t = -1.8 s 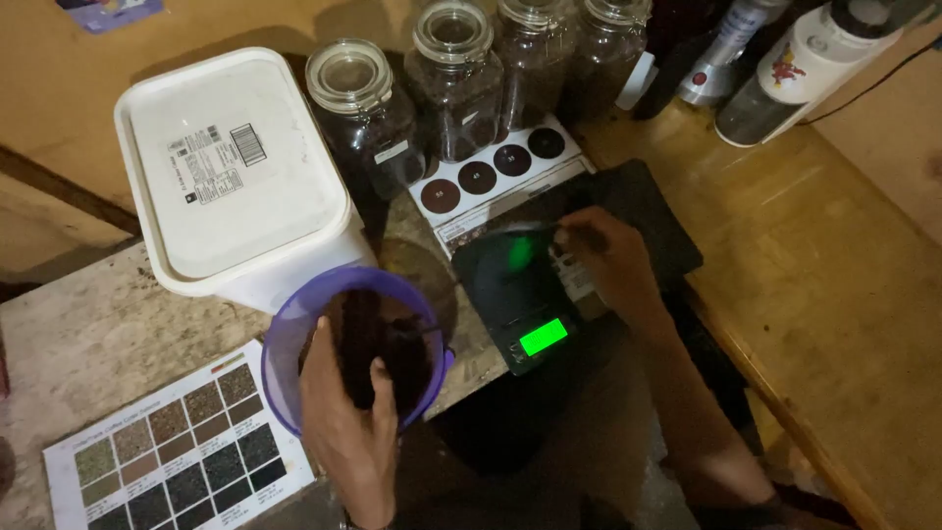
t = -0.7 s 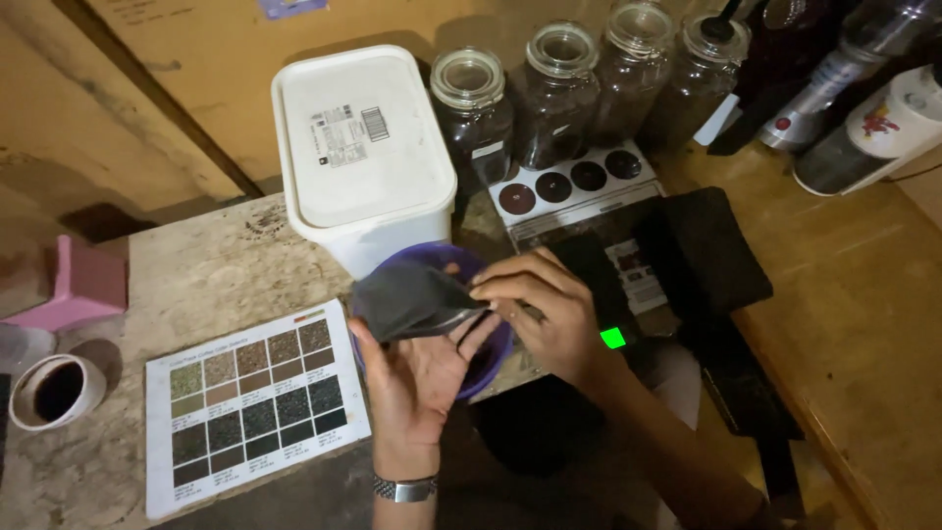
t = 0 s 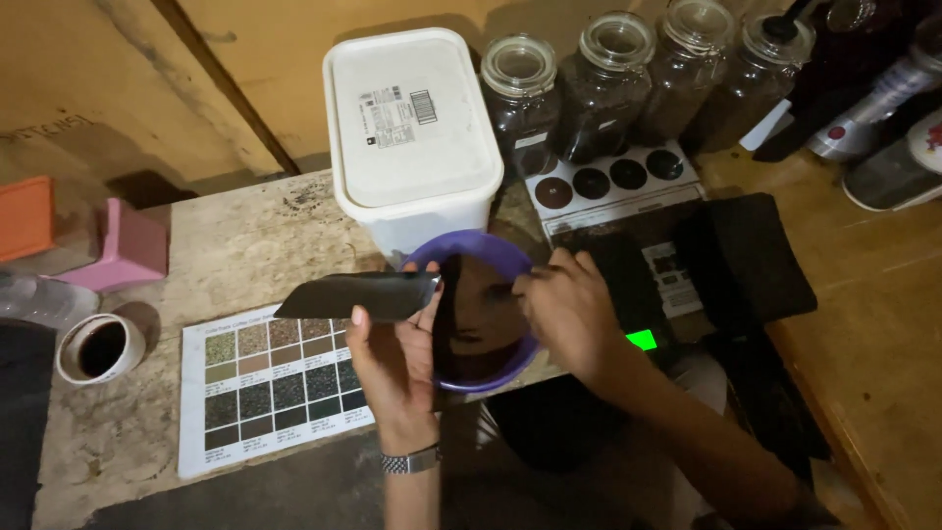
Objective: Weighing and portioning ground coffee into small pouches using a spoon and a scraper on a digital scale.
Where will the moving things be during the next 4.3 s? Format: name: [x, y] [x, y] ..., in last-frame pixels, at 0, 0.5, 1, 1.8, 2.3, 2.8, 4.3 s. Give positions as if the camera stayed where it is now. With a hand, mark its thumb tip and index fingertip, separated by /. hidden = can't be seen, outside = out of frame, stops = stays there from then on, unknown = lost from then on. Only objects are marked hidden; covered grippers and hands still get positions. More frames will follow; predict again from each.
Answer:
small black pouch: [361, 296] [359, 299] [366, 298] [384, 298] [347, 306] [345, 304] [444, 300]
metal spoon: [503, 291] [477, 308] [521, 290] [488, 285] [479, 325] [499, 308] hidden
left hand: [365, 310]/[379, 270] [348, 314]/[372, 265] [374, 301]/[389, 269] [392, 302]/[391, 266] [353, 310]/[356, 274] [353, 306]/[361, 275] [407, 304]/[458, 265]
right hand: [526, 308]/[520, 309] [494, 312]/[500, 319] [538, 295]/[532, 295] [492, 294]/[493, 280] [503, 323]/[491, 333] [519, 311]/[515, 314] [518, 302]/[525, 284]

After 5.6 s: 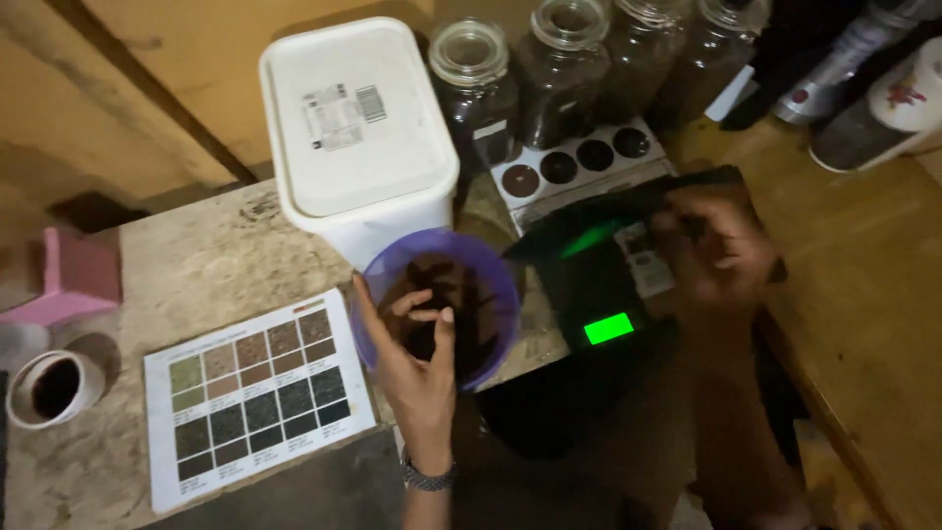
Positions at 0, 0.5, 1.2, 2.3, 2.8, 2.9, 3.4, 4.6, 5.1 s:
small black pouch: [592, 236] [609, 246] [607, 244] [607, 244] [607, 244] [607, 244] [602, 242] [402, 296] [320, 327]
metal spoon: hidden [491, 313] [491, 313] [491, 313] [491, 313] [491, 313] [491, 313] hidden [457, 316]
left hand: [443, 310]/[353, 277] [460, 309]/[377, 279] [468, 307]/[378, 283] [468, 300]/[388, 271] [467, 305]/[390, 275] [466, 308]/[392, 274] [473, 311]/[398, 272] [364, 334]/[428, 261] [303, 357]/[332, 296]
right hand: [665, 218]/[673, 202] [666, 230]/[670, 216] [670, 262]/[666, 243] [680, 286]/[673, 274] [686, 265]/[678, 241] [677, 259]/[681, 223] [667, 231]/[662, 215] [487, 292]/[480, 291] [499, 316]/[492, 331]

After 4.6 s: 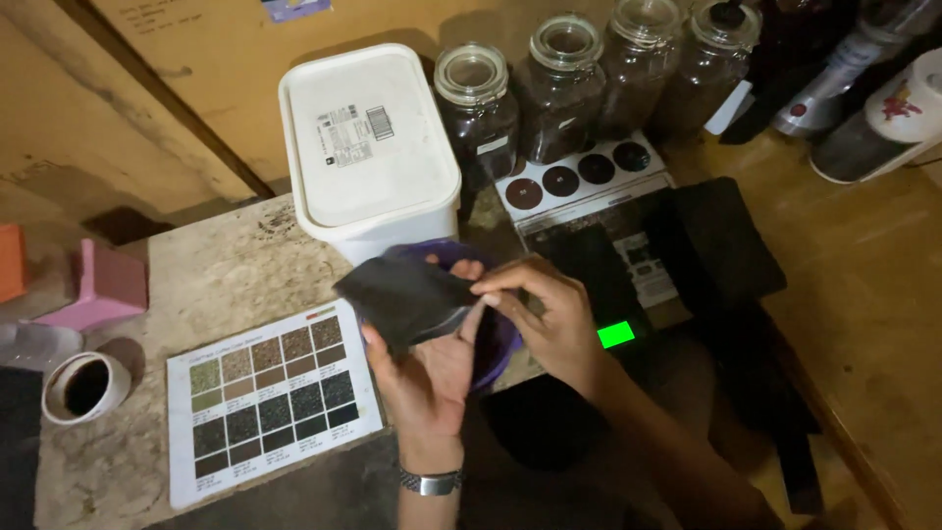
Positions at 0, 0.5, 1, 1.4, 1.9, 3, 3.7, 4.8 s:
small black pouch: [408, 297] [333, 328] [334, 330] [334, 329] [341, 327] [363, 324] [324, 332] [319, 329]
metal spoon: hidden [462, 321] [468, 287] [449, 300] [450, 305] [449, 310] [491, 293] [490, 288]
left hand: [371, 327]/[431, 263] [316, 351]/[344, 298] [329, 338]/[362, 293] [333, 336]/[360, 295] [347, 334]/[359, 294] [372, 330]/[371, 295] [326, 338]/[344, 299] [330, 328]/[339, 303]
right hand: [486, 292]/[479, 292] [502, 320]/[496, 335] [501, 295]/[504, 284] [486, 307]/[483, 297] [473, 304]/[472, 296] [447, 318]/[447, 309] [518, 302]/[516, 292] [513, 292]/[514, 282]

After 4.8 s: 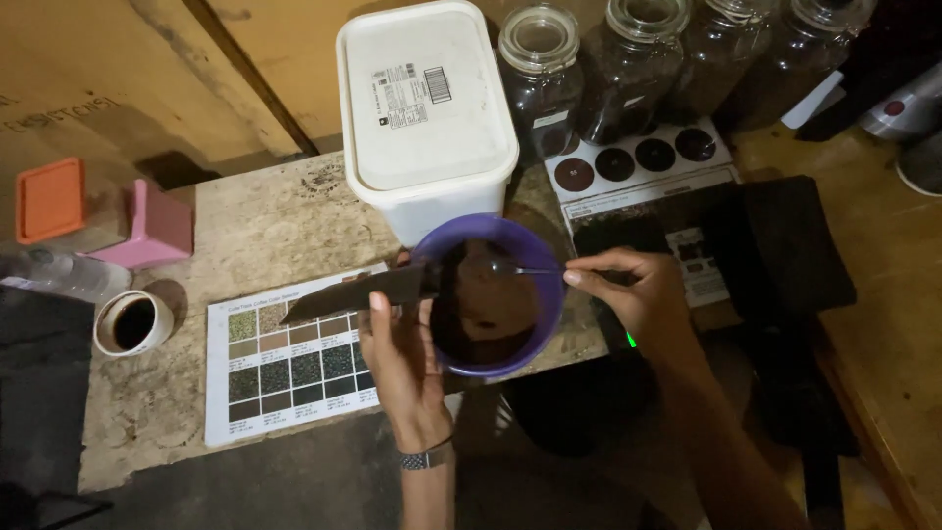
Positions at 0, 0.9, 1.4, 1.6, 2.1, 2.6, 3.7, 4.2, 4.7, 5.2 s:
small black pouch: [362, 294] [480, 280] [473, 262] [492, 251] [667, 234] [665, 248] stops
metal spoon: [537, 271] hidden hidden [558, 291] stops
left hand: [378, 296]/[387, 271] [424, 286]/[509, 285] [500, 306]/[414, 254] [476, 302]/[390, 261] [497, 290]/[439, 244] [504, 291]/[445, 248] [513, 288]/[459, 248] [518, 293]/[463, 252] [528, 292]/[492, 248] [646, 265]/[632, 223]
right hand: [566, 278]/[567, 268] [536, 268]/[533, 261] [513, 251]/[516, 247] [549, 237]/[548, 231] [758, 211]/[763, 201] [725, 237]/[727, 226] [730, 306]/[725, 285] [715, 289]/[718, 269] [724, 249]/[725, 222] [711, 238]/[718, 228]

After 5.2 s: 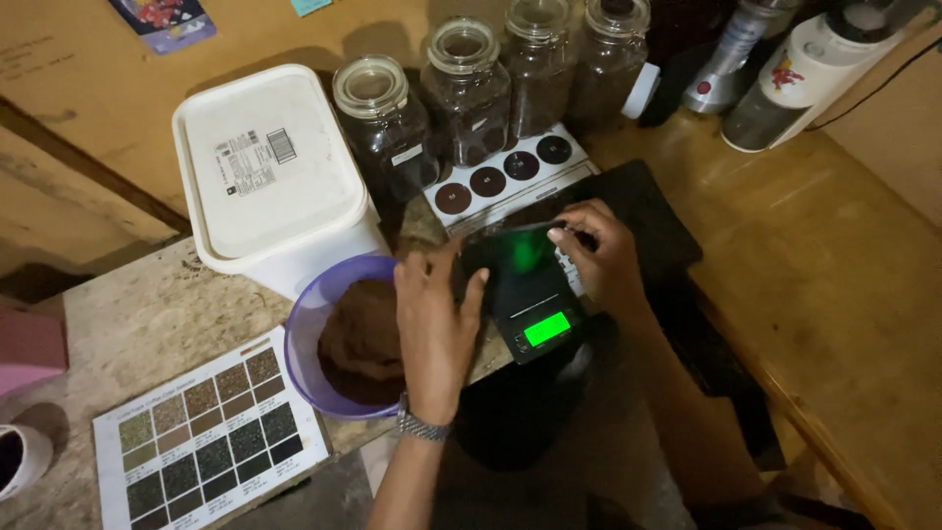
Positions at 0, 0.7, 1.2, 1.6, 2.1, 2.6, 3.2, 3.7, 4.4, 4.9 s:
small black pouch: [512, 253] [527, 282] [543, 271] [634, 207] [691, 95] [654, 118] [638, 117] [623, 114] [612, 117] [612, 117]
left hand: [484, 272]/[462, 237] [514, 264]/[508, 269] [537, 257]/[524, 260] [633, 154]/[620, 155] [702, 58]/[695, 53] [654, 96]/[650, 103] [635, 94]/[627, 99] [616, 101]/[612, 95] [593, 92]/[595, 83] [594, 142]/[595, 123]
right hand: [551, 233]/[558, 222] [547, 262]/[560, 251] [570, 246]/[580, 238] [666, 172]/[681, 152] [700, 131]/[739, 86] [659, 162]/[679, 114] [640, 148]/[674, 101] [630, 149]/[656, 105] [666, 145]/[672, 117] [647, 219]/[681, 177]

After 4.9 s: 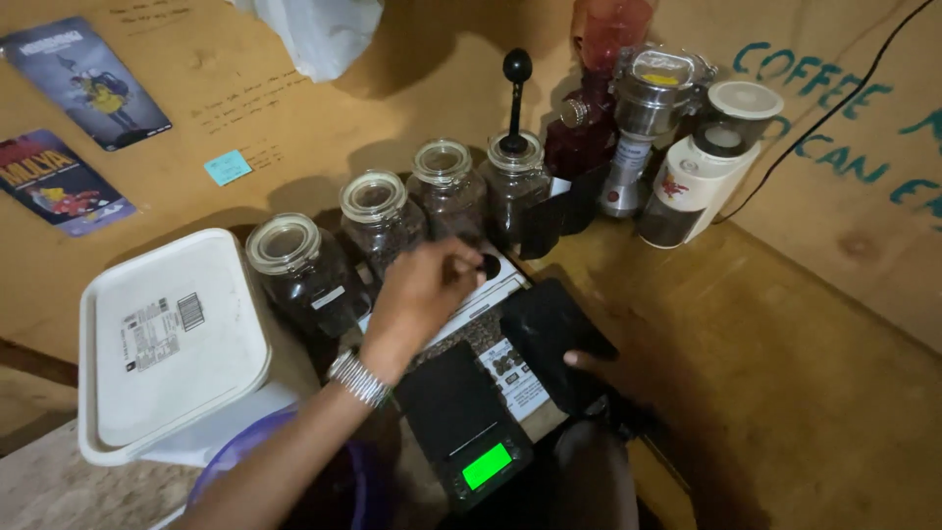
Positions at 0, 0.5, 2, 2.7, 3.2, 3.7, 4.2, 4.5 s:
small black pouch: [559, 342] [553, 327] [220, 501] [211, 498] [191, 512] [235, 524] outside outside
left hand: [481, 284]/[481, 264] [342, 431]/[342, 400] [261, 527]/outside outside outside outside outside outside/[194, 523]
right hand: [551, 347]/[583, 297] [560, 373]/[605, 335] [287, 496]/[286, 482] [294, 509]/[297, 508] outside outside outside outside

